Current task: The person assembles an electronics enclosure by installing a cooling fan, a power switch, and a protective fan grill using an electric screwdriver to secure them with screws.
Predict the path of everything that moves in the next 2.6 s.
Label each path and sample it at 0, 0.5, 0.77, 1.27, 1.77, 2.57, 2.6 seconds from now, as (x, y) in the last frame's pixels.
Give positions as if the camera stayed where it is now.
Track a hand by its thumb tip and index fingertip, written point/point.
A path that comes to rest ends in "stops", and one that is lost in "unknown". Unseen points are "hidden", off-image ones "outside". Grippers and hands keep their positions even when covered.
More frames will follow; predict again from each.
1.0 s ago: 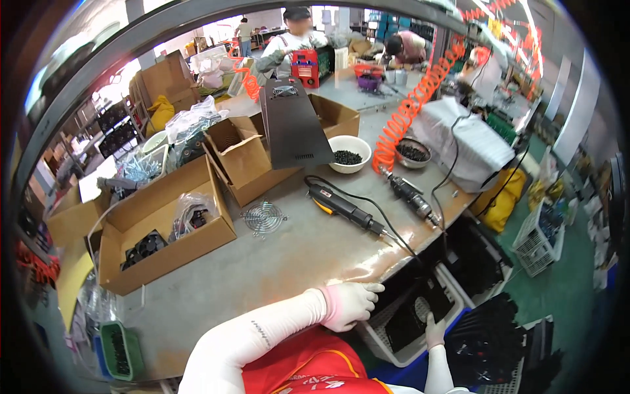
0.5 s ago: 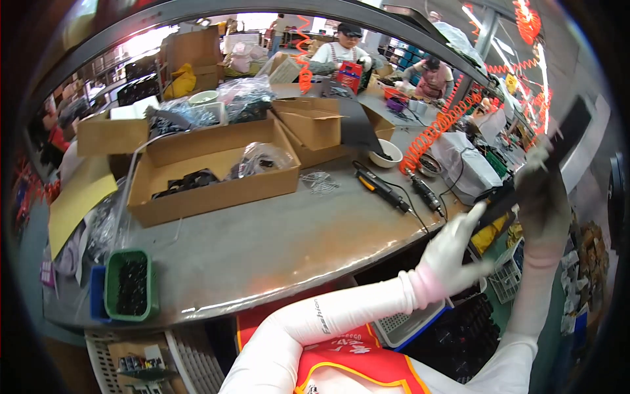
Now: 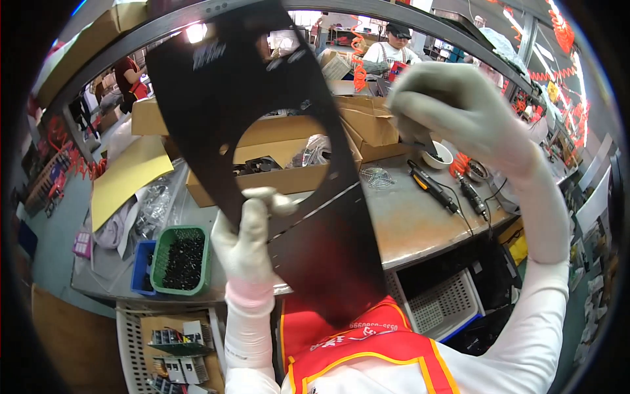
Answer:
black metal panel with round cutout: (281, 161) (292, 213) (293, 208) (292, 200) (314, 199) (297, 197) (297, 197)
red and black rocker power switch: hidden hidden hidden (347, 107) (355, 140) (304, 127) (305, 127)
left hand: (257, 202)/(269, 193) (267, 219)/(275, 222) (240, 154)/(231, 137) (252, 110)/(242, 90) (356, 137)/(356, 136) (283, 131)/(295, 92) (286, 134)/(298, 96)
right hand: (406, 103)/(400, 116) (328, 161)/(327, 158) (326, 167)/(323, 163) (354, 123)/(353, 115) (363, 162)/(360, 125) (317, 137)/(302, 120) (316, 135)/(302, 117)

